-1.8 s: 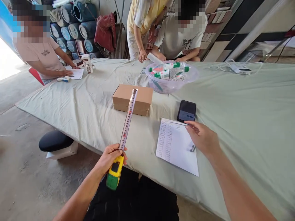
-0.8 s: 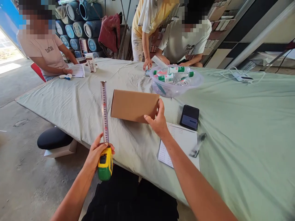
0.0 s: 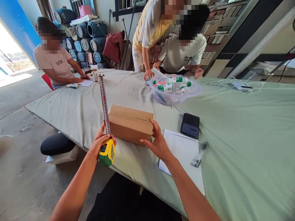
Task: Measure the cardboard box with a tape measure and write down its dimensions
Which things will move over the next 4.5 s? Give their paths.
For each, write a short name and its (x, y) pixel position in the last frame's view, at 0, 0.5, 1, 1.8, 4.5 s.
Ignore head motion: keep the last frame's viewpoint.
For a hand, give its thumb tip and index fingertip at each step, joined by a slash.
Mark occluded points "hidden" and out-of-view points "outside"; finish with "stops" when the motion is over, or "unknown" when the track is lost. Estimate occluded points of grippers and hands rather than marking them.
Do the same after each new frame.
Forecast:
yellow and green tape measure: (107, 152) (115, 148) (124, 187) (128, 198) (88, 133)
brown cardboard box: (131, 125) (140, 130) (140, 124) (141, 122) (137, 124)
left hand: (112, 135)/(107, 122) (123, 131)/(116, 117) (137, 162)/(137, 161) (139, 172)/(137, 171) (103, 129)/(105, 131)
right hand: (141, 140)/(151, 119) (152, 130)/(162, 118) (157, 121)/(162, 112) (158, 119)/(163, 111) (144, 130)/(142, 122)

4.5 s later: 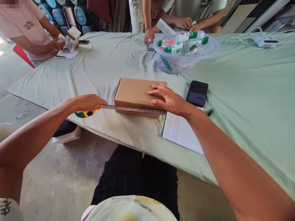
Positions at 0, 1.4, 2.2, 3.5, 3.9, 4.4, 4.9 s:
yellow and green tape measure: (86, 113) (114, 168) (113, 165) (130, 169) (138, 166) (138, 165) (122, 157)
brown cardboard box: (140, 97) (124, 88) (129, 97) (136, 94) (136, 91) (135, 91) (121, 96)
left hand: (101, 107)/(105, 109) (122, 150)/(121, 147) (121, 146)/(122, 145) (137, 144)/(137, 146) (140, 143)/(140, 145) (140, 142)/(141, 144) (129, 139)/(126, 137)
right hand: (150, 102)/(146, 94) (154, 87)/(155, 79) (156, 98)/(155, 87) (164, 73)/(165, 87) (164, 71)/(163, 85) (164, 70)/(162, 85) (171, 101)/(168, 93)

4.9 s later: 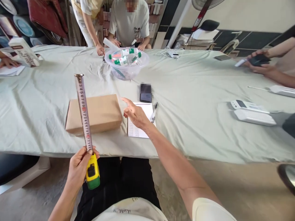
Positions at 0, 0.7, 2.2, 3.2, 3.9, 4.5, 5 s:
yellow and green tape measure: (92, 171) (129, 151) (122, 121) stops
black and clear pen: (154, 113) (153, 115) (152, 109) (157, 108) stops
left hand: (95, 150)/(95, 149) (138, 130)/(137, 132) (130, 109)/(131, 108) stops
right hand: (122, 106)/(121, 99) (159, 111)/(154, 110) (152, 109)/(149, 105) (153, 103)/(151, 100) (146, 110)/(146, 111) stops

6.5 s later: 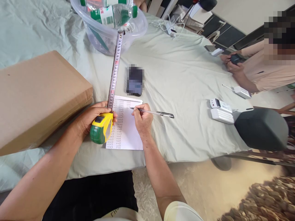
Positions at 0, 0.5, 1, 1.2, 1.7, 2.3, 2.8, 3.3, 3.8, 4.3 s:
yellow and green tape measure: (102, 128) (101, 128) (102, 128) (102, 128) (102, 128) (102, 128) (101, 128) (100, 131) outside outside
brown cardboard box: (40, 99) (40, 99) (40, 99) (40, 99) (40, 99) (40, 99) (40, 99) (40, 99) (40, 99) (43, 107)
black and clear pen: (153, 112) (152, 112) (153, 112) (152, 112) (152, 112) (154, 115) (137, 117) stops
left hand: (114, 111)/(115, 106) (114, 111)/(115, 106) (114, 111)/(115, 106) (114, 111)/(115, 106) (114, 111)/(115, 106) (113, 112)/(114, 106) (112, 113)/(115, 108) (111, 114)/(111, 115) (39, 198)/(49, 192) outside
right hand: (136, 109)/(135, 110) (135, 110)/(135, 111) (136, 109)/(136, 110) (136, 109)/(135, 110) (136, 109)/(136, 111) (145, 105)/(144, 101) (153, 112)/(148, 99) (152, 108)/(149, 100) (121, 80)/(120, 72) (62, 94)/(72, 77)

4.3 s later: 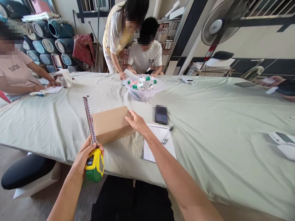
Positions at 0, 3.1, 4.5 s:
yellow and green tape measure: (94, 165) (65, 131) (107, 203)
left hand: (99, 143)/(98, 135) (86, 116)/(86, 123) (111, 169)/(113, 176)
right hand: (126, 118)/(128, 112) (132, 121)/(138, 116) (127, 124)/(133, 110)

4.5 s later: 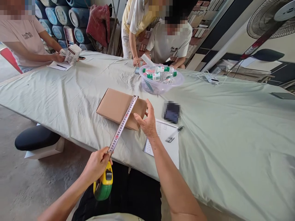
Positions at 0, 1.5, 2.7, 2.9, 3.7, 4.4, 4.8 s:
yellow and green tape measure: (104, 182) (116, 163) (126, 160) (143, 152) (145, 138) stops
brown cardboard box: (122, 109) (125, 97) (117, 108) stops
black and clear pen: (174, 134) (174, 134) (174, 134) (181, 135) (198, 130) (193, 131) (193, 132)
left hand: (111, 154)/(112, 160) (120, 138)/(121, 141) (138, 139)/(135, 141) (158, 136)/(155, 138) (160, 128)/(158, 129) stops
right hand: (135, 114)/(145, 99) (146, 88)/(142, 95) (182, 128)/(176, 122) (185, 134)/(178, 128) (175, 129)/(176, 131) (173, 130)/(171, 131) (172, 130)/(170, 131)

